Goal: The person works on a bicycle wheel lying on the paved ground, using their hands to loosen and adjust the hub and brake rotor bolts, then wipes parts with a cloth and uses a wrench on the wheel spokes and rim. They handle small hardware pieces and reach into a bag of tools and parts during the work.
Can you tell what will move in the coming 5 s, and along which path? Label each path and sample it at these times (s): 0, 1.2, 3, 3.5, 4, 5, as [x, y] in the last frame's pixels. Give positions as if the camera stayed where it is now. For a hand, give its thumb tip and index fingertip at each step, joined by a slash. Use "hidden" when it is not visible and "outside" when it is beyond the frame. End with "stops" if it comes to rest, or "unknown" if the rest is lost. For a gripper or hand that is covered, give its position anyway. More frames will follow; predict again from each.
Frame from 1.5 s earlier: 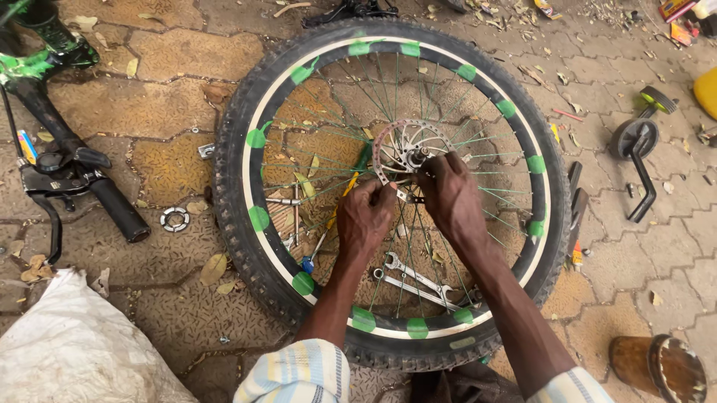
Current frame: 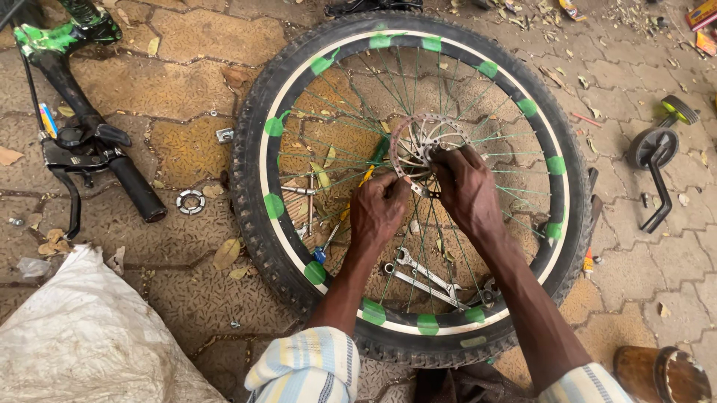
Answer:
bicycle wheel with green-taped rim: [412, 189] [414, 189] [354, 186] [418, 181] [423, 181] [231, 293]
left hand: [410, 169]/[402, 191] [410, 167]/[399, 197] [416, 169]/[397, 172] [416, 173]/[421, 164] [400, 170]/[395, 173] outside/[9, 393]

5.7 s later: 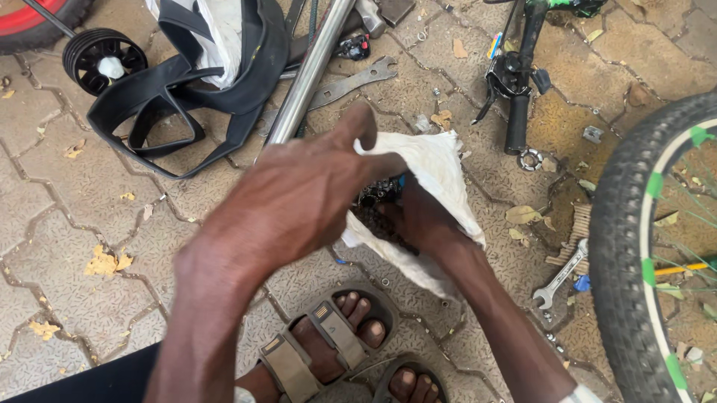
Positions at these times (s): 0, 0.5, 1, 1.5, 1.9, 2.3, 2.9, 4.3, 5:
white sack of parts: [409, 207] [423, 213] [423, 215] [418, 214] [420, 217] [429, 207] [422, 215] [426, 208] [422, 205]
left hand: [333, 182]/[391, 174] [371, 191]/[417, 185] [358, 194]/[421, 181] [372, 187]/[434, 164] [413, 187]/[446, 170] [400, 180]/[448, 145] [408, 196]/[452, 164] [378, 198]/[425, 164] [389, 182]/[432, 149]
right hand: [386, 207]/[397, 180] [399, 242]/[395, 239] [424, 205]/[437, 189] [421, 213]/[423, 167] [428, 200]/[429, 173] [394, 181]/[406, 161] [418, 216]/[410, 206] [420, 171]/[422, 167] [413, 184]/[415, 176]

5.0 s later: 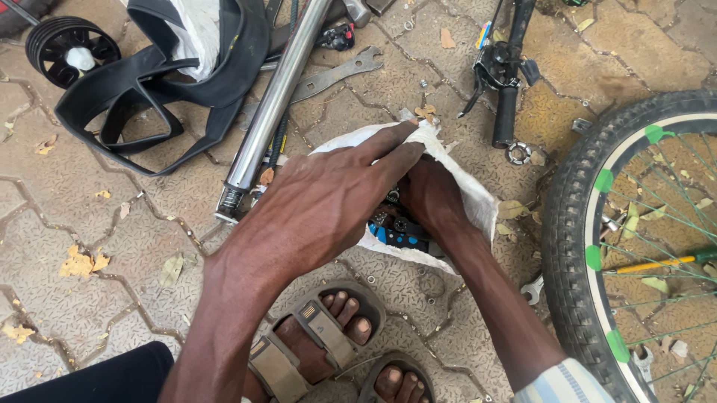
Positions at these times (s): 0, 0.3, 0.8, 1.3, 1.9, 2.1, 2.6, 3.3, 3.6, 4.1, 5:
bicycle wheel with green-taped rim: [652, 252] [652, 252] [652, 252] [652, 252] [652, 252] [652, 252] [652, 252] outside outside outside outside
white sack of parts: [409, 199] [410, 202] [409, 202] [410, 201] [405, 200] [405, 199] [408, 209] [392, 201] stops
left hand: [370, 177]/[414, 142] [364, 180]/[410, 149] [370, 175]/[415, 146] [364, 174]/[403, 146] [346, 176]/[401, 136] [337, 184]/[397, 136] [368, 198]/[411, 153] [600, 289]/[586, 248] [596, 334]/[584, 302] [630, 381]/[641, 306] [631, 393]/[614, 331]
right hand: [400, 178]/[402, 170] [404, 166]/[405, 160] [409, 165]/[409, 162] [401, 159]/[398, 153] [386, 142]/[381, 139] [384, 149]/[381, 144] [394, 205]/[396, 183] outside outside outside outside

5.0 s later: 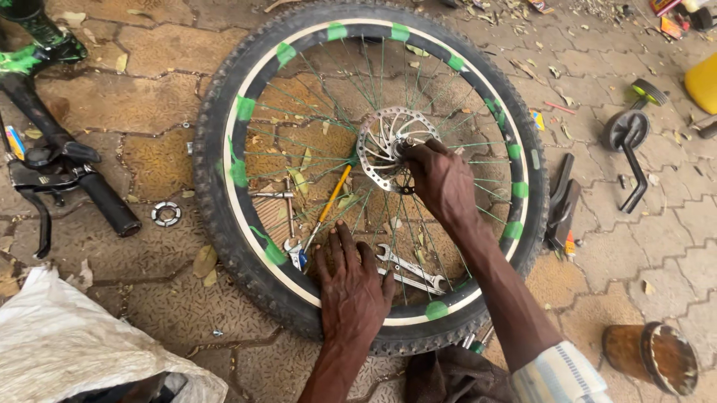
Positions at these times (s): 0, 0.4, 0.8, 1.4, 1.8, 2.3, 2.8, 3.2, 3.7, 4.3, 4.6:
bicycle wheel with green-taped rim: [373, 177] [377, 177] [381, 175] [352, 174] [355, 176] [394, 188] [383, 191] [395, 184] [397, 178] [416, 186] [432, 183]
dark cloth rag: [457, 377] [457, 377] [457, 377] [457, 377] [457, 377] [457, 377] [457, 377] [457, 377] [457, 377] outside outside
left hand: [392, 272]/[357, 244] [393, 270]/[356, 242] [391, 269]/[358, 243] [388, 268]/[363, 243] [394, 268]/[371, 240] [347, 246]/[329, 227] [289, 247]/[281, 233] [297, 246]/[280, 235] [283, 253]/[274, 247] [386, 281]/[349, 265] [397, 273]/[359, 261]
right hand: [410, 161]/[409, 156] [417, 156]/[411, 153] [402, 158]/[410, 157] [163, 402]/[152, 382] [313, 268]/[310, 256] [500, 309]/[524, 308] [485, 285]/[464, 270] [501, 281]/[479, 268] [489, 314]/[510, 295] outside/[489, 402] [466, 399]/[461, 384]

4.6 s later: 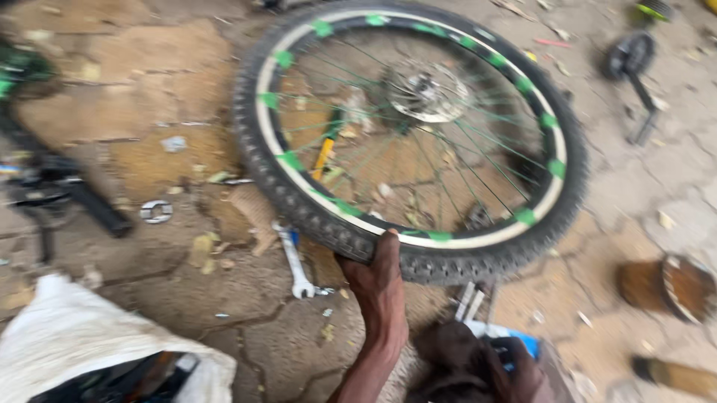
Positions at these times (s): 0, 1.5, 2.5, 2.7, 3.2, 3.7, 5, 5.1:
bicycle wheel with green-taped rim: [411, 137] [408, 127] [400, 126] [399, 126] [398, 128] [397, 132] [395, 139] [394, 140]
yellow screwdriver with green handle: [325, 154] [352, 172] [376, 363] [369, 375] stops
flat metal tire lever: hidden hidden hidden hidden hidden [490, 304] [405, 267] [404, 266]
dark cloth rag: [465, 364] outside stops
left hand: [388, 235]/[353, 230] [369, 210]/[350, 208] [347, 210]/[331, 205] [363, 213]/[352, 203] [360, 220]/[340, 200] [393, 232]/[372, 215] [388, 235]/[369, 209] [385, 240]/[359, 213]
right hand: [485, 353]/[480, 340] [368, 267]/[367, 246] [393, 380]/[392, 360] [494, 316]/[477, 288] [493, 289]/[491, 265] [541, 363]/[537, 335] [408, 347]/[416, 295] [406, 335]/[411, 290]

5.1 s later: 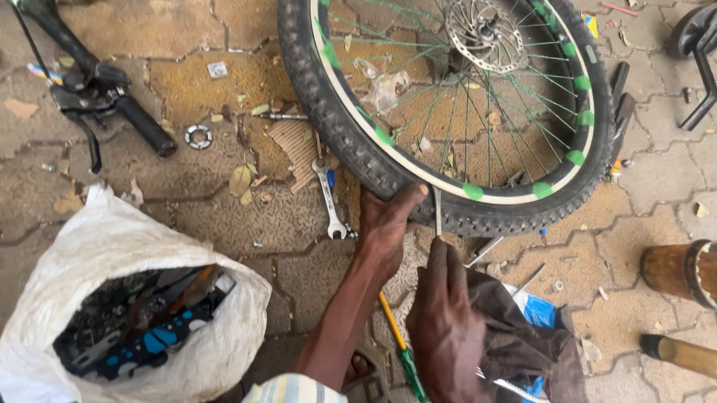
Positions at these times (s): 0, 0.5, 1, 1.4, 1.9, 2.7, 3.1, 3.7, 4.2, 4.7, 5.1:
bicycle wheel with green-taped rim: [446, 90] [442, 84] [438, 84] [439, 88] [440, 88] [441, 95] [440, 88] [444, 72] [446, 80] [453, 75] [452, 74]
flat metal tire lever: [438, 218] [438, 206] [421, 209] [410, 211] [407, 214] [397, 206] [397, 196] [397, 181] [393, 183] [402, 167] [377, 144]
left hand: [423, 191]/[396, 164] [416, 187]/[383, 160] [396, 184]/[375, 159] [384, 195]/[369, 173] [382, 197]/[371, 178] [382, 198]/[369, 176] [381, 198]/[369, 172] [371, 183]/[362, 168] [371, 186]/[363, 172] [369, 176]/[357, 165] [343, 153]/[298, 155]
right hand: [432, 283]/[443, 241] [446, 244]/[445, 214] [428, 228]/[422, 217] [435, 252]/[420, 223] [417, 264]/[418, 230] [401, 244]/[403, 215] [427, 241]/[417, 211] [412, 181]/[409, 172] [413, 180]/[410, 174] [421, 144]/[413, 147] [391, 124]/[386, 124]

